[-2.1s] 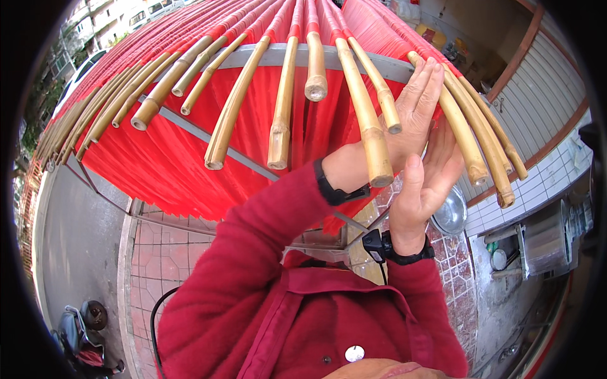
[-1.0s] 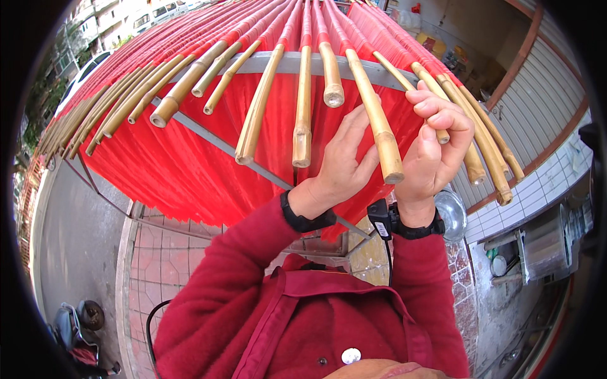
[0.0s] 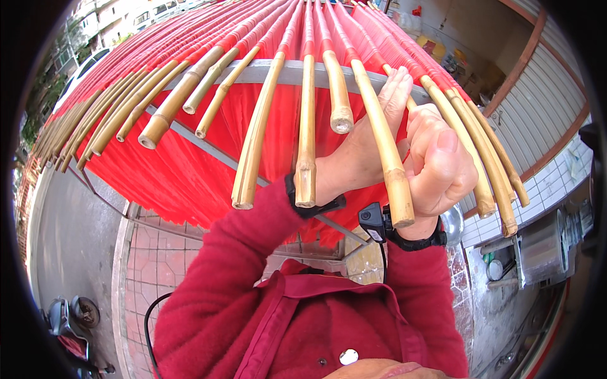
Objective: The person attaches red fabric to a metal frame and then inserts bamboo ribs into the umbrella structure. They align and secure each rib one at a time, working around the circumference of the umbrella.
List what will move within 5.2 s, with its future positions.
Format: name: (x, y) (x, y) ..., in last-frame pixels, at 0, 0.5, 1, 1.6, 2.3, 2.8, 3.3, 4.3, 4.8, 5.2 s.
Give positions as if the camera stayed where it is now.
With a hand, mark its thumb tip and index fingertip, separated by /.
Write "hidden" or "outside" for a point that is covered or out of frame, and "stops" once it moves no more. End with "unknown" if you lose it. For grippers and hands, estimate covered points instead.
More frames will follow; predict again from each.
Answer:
thin bamboo pole with red strands: (410, 100) (406, 99) (406, 99) (425, 85) (418, 104) (420, 106) (418, 104) (422, 99) stops
long thick bamboo pole with red strands: (379, 128) (379, 128) (379, 128) (379, 128) (379, 128) (379, 128) (379, 128) (368, 115) (382, 120) (376, 119)
left hand: (410, 134)/(406, 76) (403, 125)/(408, 76) (402, 138)/(404, 83) (425, 125)/(422, 65) (419, 139)/(423, 82) (417, 134)/(428, 82) (413, 133)/(427, 82) (368, 151)/(363, 88) (383, 152)/(388, 81) (381, 151)/(383, 80)
right hand: (442, 131)/(415, 160) (444, 128)/(412, 156) (439, 129)/(409, 157) (493, 111)/(452, 144) (434, 133)/(416, 152) (448, 139)/(421, 155) (461, 139)/(427, 162) (396, 189)/(381, 184) (451, 208)/(411, 203) (449, 186)/(413, 199)

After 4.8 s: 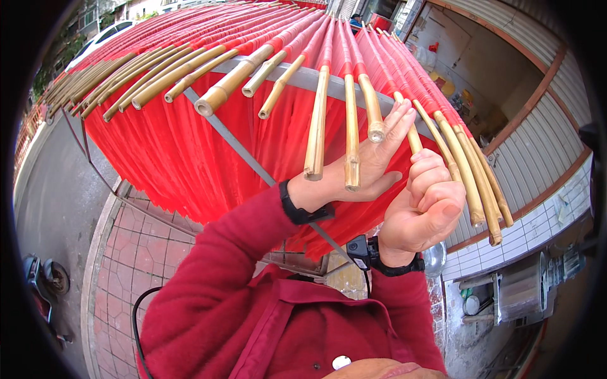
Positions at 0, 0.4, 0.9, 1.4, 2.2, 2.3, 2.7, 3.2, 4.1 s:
left hand: (397, 168)/(415, 111) (395, 168)/(412, 109) (352, 165)/(358, 124) (370, 170)/(372, 110) (367, 138)/(364, 89) (370, 142)/(364, 89) (369, 142)/(363, 90) (364, 91)/(377, 102) (382, 142)/(382, 106)
right hand: (458, 203)/(425, 203) (458, 188)/(428, 199) (451, 213)/(418, 200) (379, 213)/(413, 174) (328, 173)/(397, 132) (321, 169)/(379, 120) (329, 193)/(374, 119) (377, 107)/(361, 123) (370, 97)/(352, 120)

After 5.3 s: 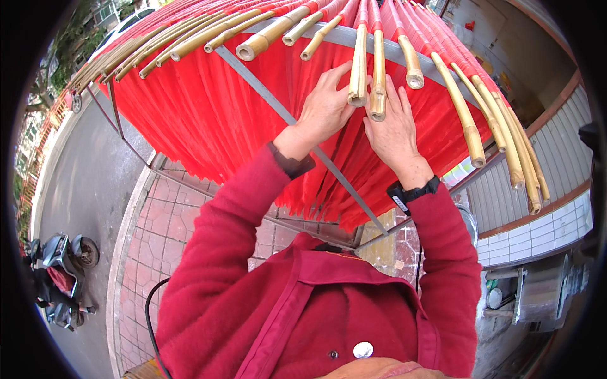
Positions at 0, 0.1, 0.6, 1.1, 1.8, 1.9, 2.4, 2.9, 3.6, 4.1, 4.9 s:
left hand: (355, 101)/(366, 78) (354, 95)/(364, 71) (350, 93)/(364, 67) (373, 79)/(374, 70) (353, 75)/(348, 70) (356, 74)/(351, 68) (392, 78)/(386, 60) (399, 65)/(397, 48) (380, 63)/(379, 41) (387, 89)/(390, 71) (403, 92)/(392, 65)
right hand: (371, 115)/(368, 91) (386, 110)/(385, 86) (388, 119)/(390, 93) (376, 78)/(380, 69) (385, 85)/(397, 62) (383, 85)/(397, 62) (399, 66)/(387, 53) (378, 55)/(386, 40) (378, 57)/(379, 49) (422, 108)/(419, 87) (427, 104)/(426, 93)

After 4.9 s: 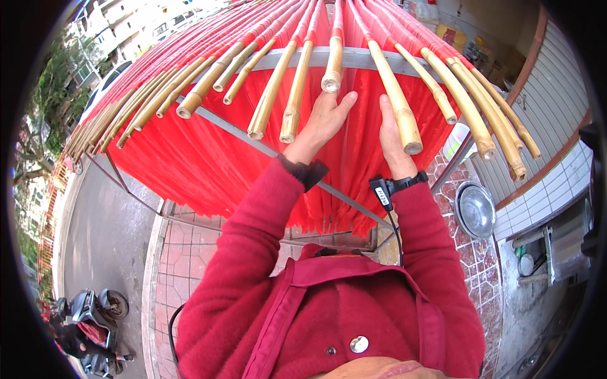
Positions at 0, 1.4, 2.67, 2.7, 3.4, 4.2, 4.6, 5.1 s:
left hand: (355, 92)/(341, 68) (344, 83)/(335, 63) (387, 106)/(382, 75) (390, 105)/(384, 77) (392, 83)/(384, 61) (382, 78)/(375, 43) (389, 83)/(387, 68) (380, 84)/(380, 59)
right hand: (384, 96)/(383, 84) (356, 70)/(368, 57) (391, 84)/(386, 70) (391, 84)/(387, 70) (389, 92)/(395, 75) (391, 96)/(400, 80) (381, 95)/(387, 74) (359, 53)/(383, 31)

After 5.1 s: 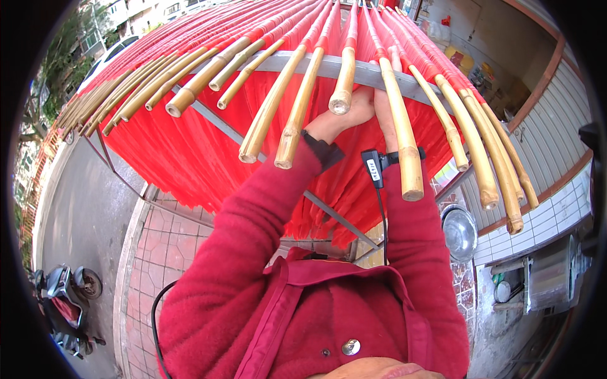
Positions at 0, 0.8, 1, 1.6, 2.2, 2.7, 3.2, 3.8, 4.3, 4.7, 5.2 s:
left hand: (383, 102)/(388, 76) (369, 104)/(371, 85) (376, 106)/(376, 87) (352, 106)/(359, 85) (363, 121)/(362, 93) (367, 131)/(374, 105) (406, 114)/(404, 101) (392, 109)/(383, 102) (390, 114)/(384, 107) (387, 120)/(379, 116) (383, 119)/(377, 114)
right hand: (368, 68)/(396, 48) (377, 80)/(382, 67) (382, 80)/(372, 76) (394, 86)/(392, 80) (387, 102)/(384, 90) (401, 134)/(398, 117) (408, 116)/(412, 96) (405, 116)/(418, 100) (393, 104)/(401, 91) (385, 82)/(414, 64) (386, 79)/(414, 60)

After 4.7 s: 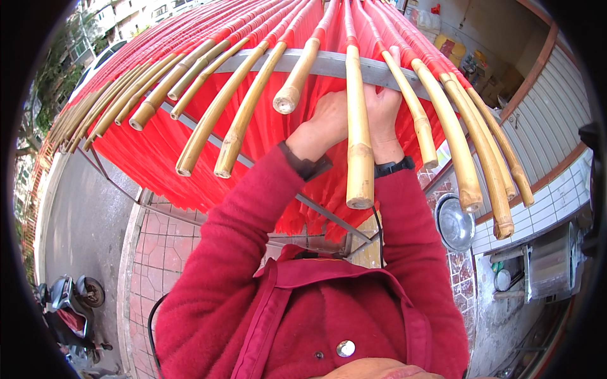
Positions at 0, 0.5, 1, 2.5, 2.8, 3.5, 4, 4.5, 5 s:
left hand: (365, 112)/(357, 107) (361, 111)/(355, 106) (359, 112)/(352, 104) (354, 129)/(361, 106) (344, 152)/(351, 131) (406, 126)/(412, 110) (402, 109)/(402, 98) (375, 100)/(374, 100) (362, 105)/(375, 92)
right hand: (359, 71)/(390, 50) (362, 68)/(391, 46) (376, 69)/(383, 55) (382, 78)/(377, 68) (373, 125)/(378, 102) (412, 116)/(415, 100) (416, 94)/(425, 70) (395, 114)/(397, 109) (397, 132)/(401, 135)

